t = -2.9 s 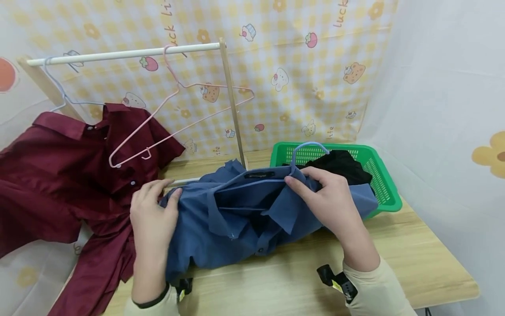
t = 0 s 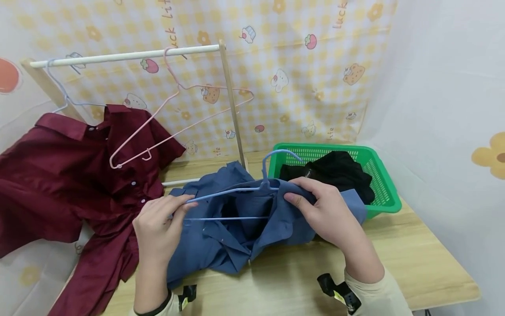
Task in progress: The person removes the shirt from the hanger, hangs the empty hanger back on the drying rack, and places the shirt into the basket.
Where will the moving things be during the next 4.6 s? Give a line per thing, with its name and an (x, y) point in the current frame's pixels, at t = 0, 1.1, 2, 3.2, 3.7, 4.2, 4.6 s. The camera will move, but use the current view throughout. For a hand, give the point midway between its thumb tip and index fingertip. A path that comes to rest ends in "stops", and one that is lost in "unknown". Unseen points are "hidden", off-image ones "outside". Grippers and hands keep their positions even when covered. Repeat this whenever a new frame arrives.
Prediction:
blue plastic hanger: (260, 197) (202, 189) (178, 170) hidden hidden (110, 99) (150, 102)
left hand: (189, 199) (119, 200) (100, 200) unknown
right hand: (283, 194) (315, 184) (290, 244) (240, 123) (227, 100) stops

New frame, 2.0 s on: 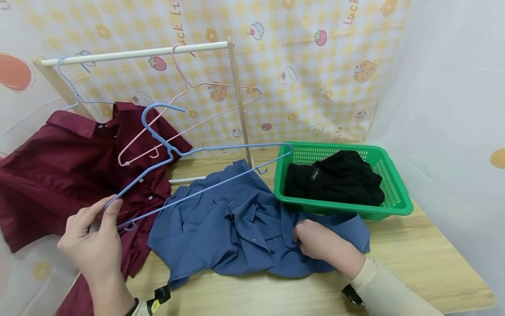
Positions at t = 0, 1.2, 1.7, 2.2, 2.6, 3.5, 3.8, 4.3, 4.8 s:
blue plastic hanger: (185, 169) hidden hidden (119, 97) (157, 100) (167, 110) stops
right hand: (296, 245) (247, 121) (234, 99) (233, 101) (233, 102) (234, 100) (244, 105) (323, 228) (325, 223)

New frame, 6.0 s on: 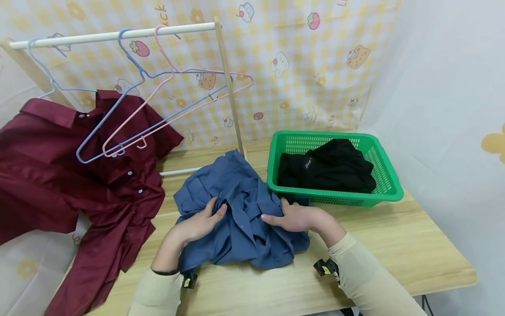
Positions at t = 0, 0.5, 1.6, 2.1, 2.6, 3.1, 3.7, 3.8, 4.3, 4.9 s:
left hand: (218, 201) (222, 203) (233, 199) (238, 201) (242, 202) unknown
right hand: (270, 209) (271, 210) (259, 205) unknown

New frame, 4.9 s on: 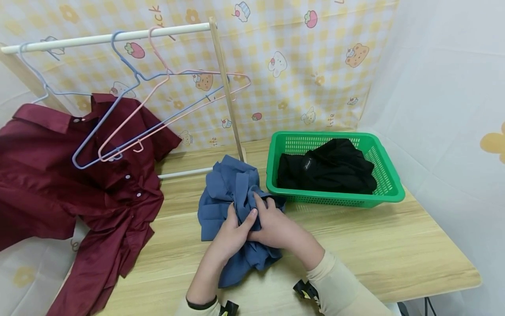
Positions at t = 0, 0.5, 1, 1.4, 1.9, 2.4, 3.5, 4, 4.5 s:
blue shirt: (239, 218) (237, 221) (234, 235) (243, 245) (246, 245) (247, 241) (251, 246) (249, 249) (249, 244)
left hand: (241, 204) (236, 208) (223, 184) (233, 222) (226, 241) (214, 244) (239, 241) (236, 251) (239, 240)
right hand: (247, 213) (254, 217) (254, 224) (263, 226) (260, 241) (271, 246) (252, 249) (252, 250) (248, 248)

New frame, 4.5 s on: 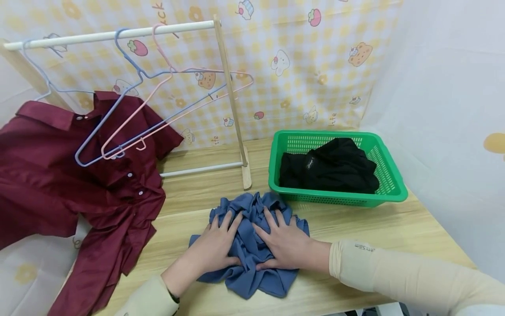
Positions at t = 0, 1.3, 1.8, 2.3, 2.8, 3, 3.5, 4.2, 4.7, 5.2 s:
blue shirt: (251, 242) (260, 184) (308, 136) (326, 163) (321, 162) (318, 160) (318, 161) (312, 158) stops
left hand: (241, 239) (241, 182) (278, 127) (306, 149) (300, 170) (298, 177) (301, 185) (278, 135) (177, 81) (25, 75)
right hand: (251, 247) (270, 184) (308, 129) (328, 150) (326, 161) (328, 163) (327, 163) (280, 133) (239, 108) (228, 96)

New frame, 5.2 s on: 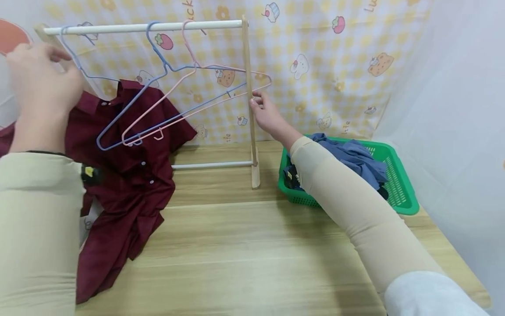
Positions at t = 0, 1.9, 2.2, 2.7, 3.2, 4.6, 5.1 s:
maroon shirt: (110, 171) (98, 177) (103, 200) (104, 223) (97, 235) (259, 203) (261, 204)
pale blue plastic hanger: (84, 76) (42, 98) (60, 139) (75, 187) (80, 191) (263, 132) (264, 138)
left hand: (61, 60) (7, 128) (24, 177) (31, 224) (28, 222) (195, 156) (193, 161)
right hand: (247, 95) (244, 100) (245, 99) (244, 99) (249, 116) (340, 166) (335, 170)

